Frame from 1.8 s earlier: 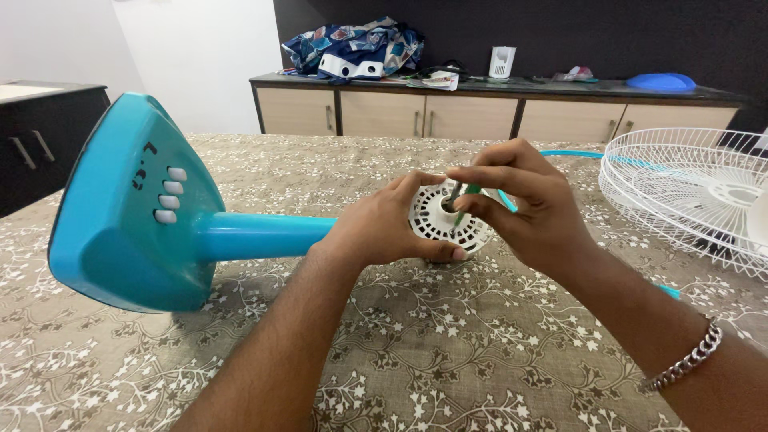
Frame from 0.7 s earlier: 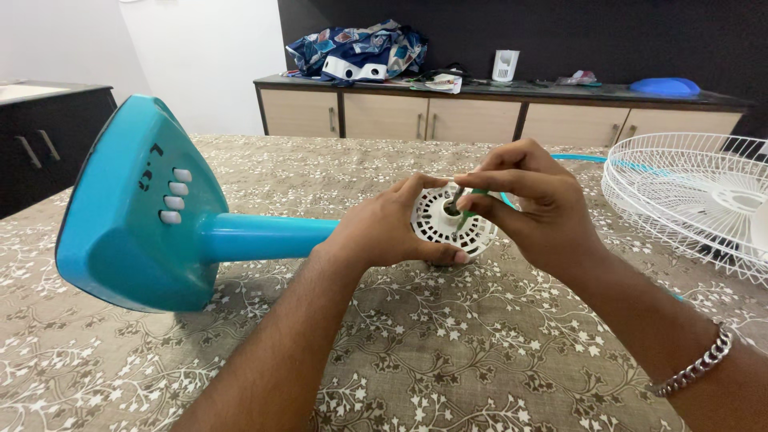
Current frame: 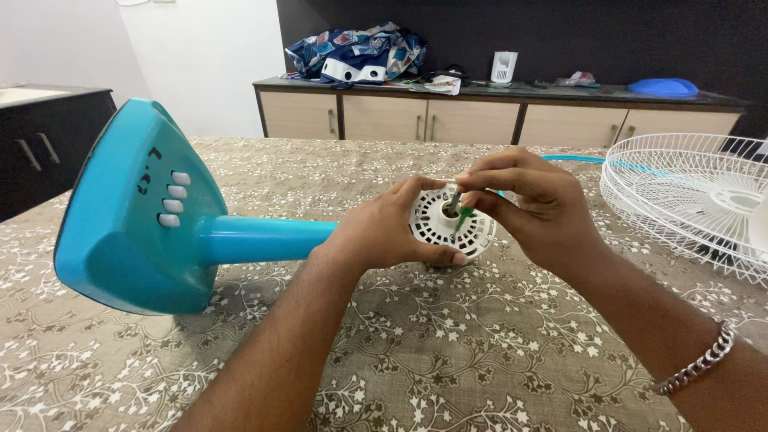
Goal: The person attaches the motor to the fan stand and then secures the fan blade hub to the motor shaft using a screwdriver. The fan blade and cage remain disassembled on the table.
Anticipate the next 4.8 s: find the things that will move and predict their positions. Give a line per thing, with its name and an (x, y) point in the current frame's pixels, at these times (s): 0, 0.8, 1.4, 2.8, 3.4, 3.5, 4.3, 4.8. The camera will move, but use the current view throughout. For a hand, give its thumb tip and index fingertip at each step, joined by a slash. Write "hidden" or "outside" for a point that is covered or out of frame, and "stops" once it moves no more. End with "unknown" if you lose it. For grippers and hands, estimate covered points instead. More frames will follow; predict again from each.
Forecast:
green screwdriver: (467, 209) (469, 206) (468, 209) (472, 203) (473, 200) (469, 203) (466, 203) (526, 149)
right hand: (472, 204)/(460, 180) (480, 204)/(463, 175) (469, 211)/(456, 184) (473, 206)/(460, 168) (469, 204)/(464, 166) (472, 205)/(462, 160) (453, 212)/(463, 172) (551, 128)/(551, 113)

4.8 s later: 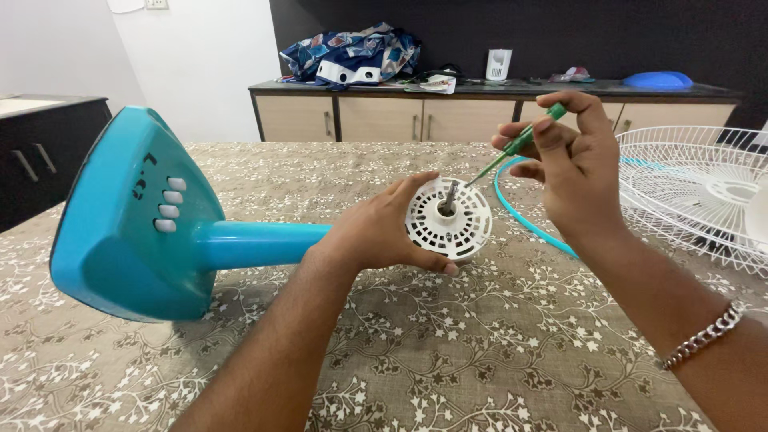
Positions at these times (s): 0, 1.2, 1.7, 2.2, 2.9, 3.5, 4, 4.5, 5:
green screwdriver: (517, 144) (460, 158) (450, 159) (448, 168) (456, 166) (449, 158) (450, 156) (453, 155) (453, 161)
right hand: (541, 123)/(540, 108) (463, 151)/(452, 118) (453, 146)/(436, 118) (445, 154)/(436, 133) (453, 150)/(443, 125) (457, 142)/(441, 119) (460, 148)/(445, 124) (460, 152)/(449, 118) (451, 165)/(448, 120)

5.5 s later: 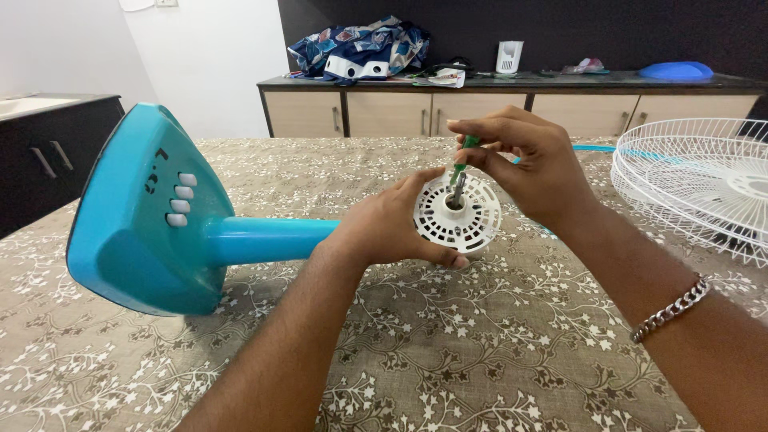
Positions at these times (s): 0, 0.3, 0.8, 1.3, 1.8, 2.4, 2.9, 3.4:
right hand: (466, 159)/(455, 124) (468, 148)/(457, 113) (478, 142)/(464, 99) (478, 143)/(463, 106) (472, 145)/(455, 106) (453, 150)/(439, 125) (438, 154)/(454, 114) (451, 147)/(450, 120)

